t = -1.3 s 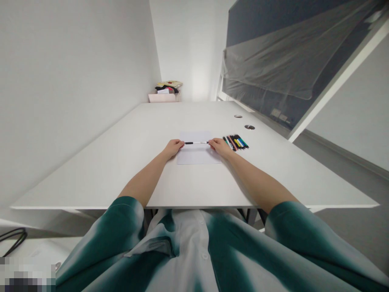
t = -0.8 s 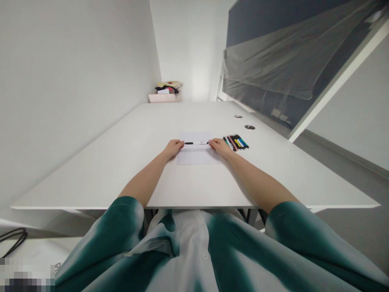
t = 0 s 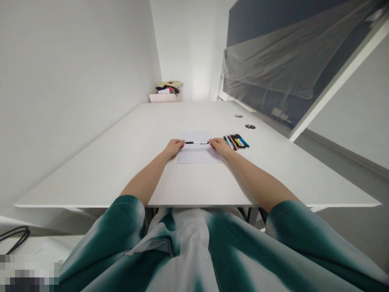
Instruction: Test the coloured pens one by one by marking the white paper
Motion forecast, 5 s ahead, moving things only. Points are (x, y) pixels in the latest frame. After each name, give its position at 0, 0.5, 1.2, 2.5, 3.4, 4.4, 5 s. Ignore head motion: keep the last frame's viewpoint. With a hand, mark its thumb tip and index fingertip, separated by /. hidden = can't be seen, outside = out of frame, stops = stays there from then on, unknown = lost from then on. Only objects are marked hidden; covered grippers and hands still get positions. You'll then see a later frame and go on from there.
left hand: (186, 140)/(182, 148) (186, 140)/(182, 148) (187, 143)/(185, 144) (191, 141)/(188, 149) (190, 146)/(192, 144) (191, 149)/(193, 145) (191, 146)/(192, 148)
right hand: (207, 139)/(212, 147) (207, 140)/(212, 147) (208, 143)/(208, 141) (199, 147)/(201, 148) (201, 145)/(201, 147) (201, 147)/(200, 148) (200, 149)/(199, 147)

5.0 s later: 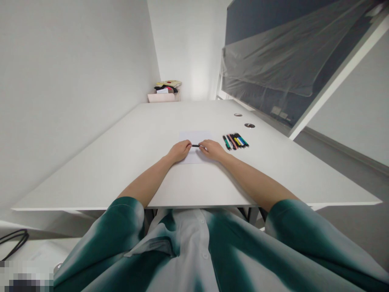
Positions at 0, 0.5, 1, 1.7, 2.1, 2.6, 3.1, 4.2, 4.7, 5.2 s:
white pen with black grip: (202, 146) (202, 146) (202, 147) (203, 146) (204, 145) (208, 144) (214, 141) (204, 146) stops
left hand: (191, 145)/(191, 148) (191, 149)/(193, 146) (191, 149)/(192, 149) (191, 148)/(193, 148) (188, 146)/(190, 147) (183, 145)/(185, 145) (181, 143)/(182, 144) (186, 148)/(188, 148) (185, 148)/(187, 148) (192, 150)/(194, 150)
right hand: (200, 148)/(198, 146) (201, 148)/(199, 147) (201, 148)/(199, 147) (201, 148)/(199, 147) (203, 148)/(201, 146) (207, 146)/(204, 144) (213, 142)/(210, 140) (204, 150)/(200, 147) (204, 148)/(203, 148) (197, 150)/(196, 150)

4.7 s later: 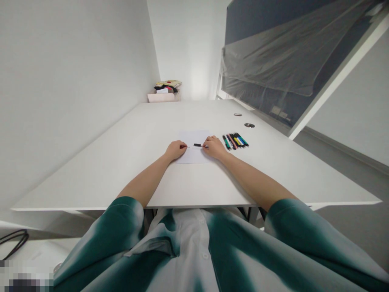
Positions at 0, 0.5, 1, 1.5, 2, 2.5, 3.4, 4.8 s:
thin pen ink refill: (193, 147) (198, 148) (203, 149) (203, 148) (204, 148) (205, 149) (205, 149) (200, 148)
left hand: (185, 148)/(187, 148) (192, 150)/(194, 150) (187, 150)/(188, 148) (188, 151)/(190, 148) (178, 147)/(179, 145) (178, 147)/(179, 145) (178, 147)/(179, 145) (194, 151)/(196, 150)

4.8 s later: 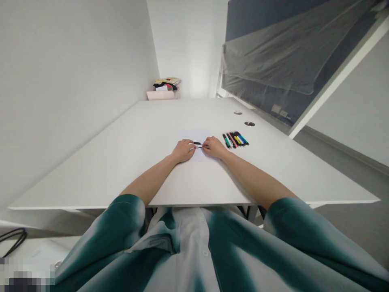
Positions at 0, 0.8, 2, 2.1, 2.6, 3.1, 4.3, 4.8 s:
thin pen ink refill: (200, 147) (199, 147) (199, 147) (199, 147) (202, 148) (200, 147) (196, 146) (192, 145)

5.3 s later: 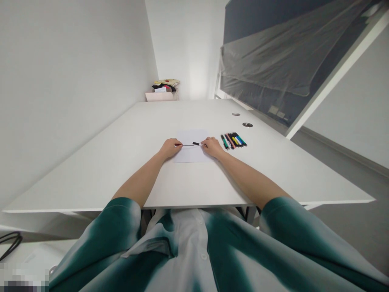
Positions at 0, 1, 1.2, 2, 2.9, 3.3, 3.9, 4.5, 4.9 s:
small pen tip cone: (176, 145) (176, 145) (179, 145) (187, 146) (187, 145) hidden hidden hidden hidden
left hand: (181, 146)/(183, 147) (181, 146)/(183, 147) (184, 147)/(186, 148) (185, 148)/(188, 146) (188, 147)/(188, 147) stops

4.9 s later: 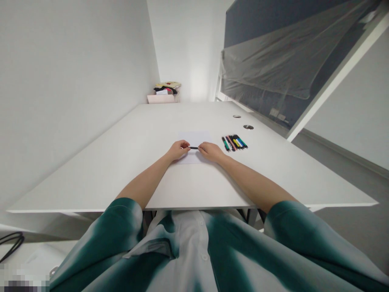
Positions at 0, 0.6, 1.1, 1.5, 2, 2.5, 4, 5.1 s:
white pen with black grip: (200, 148) (200, 148) (201, 147) (201, 149) (201, 148) (199, 144) (201, 141) (216, 139)
small pen tip cone: hidden (188, 147) (188, 148) (188, 148) (188, 149) (186, 147) (190, 148) (205, 147)
right hand: (199, 149)/(198, 150) (201, 150)/(198, 148) (199, 148)/(198, 149) (200, 151)/(199, 149) (200, 150)/(198, 149) (202, 146)/(204, 144) (214, 128)/(204, 137) (209, 143)/(208, 147)

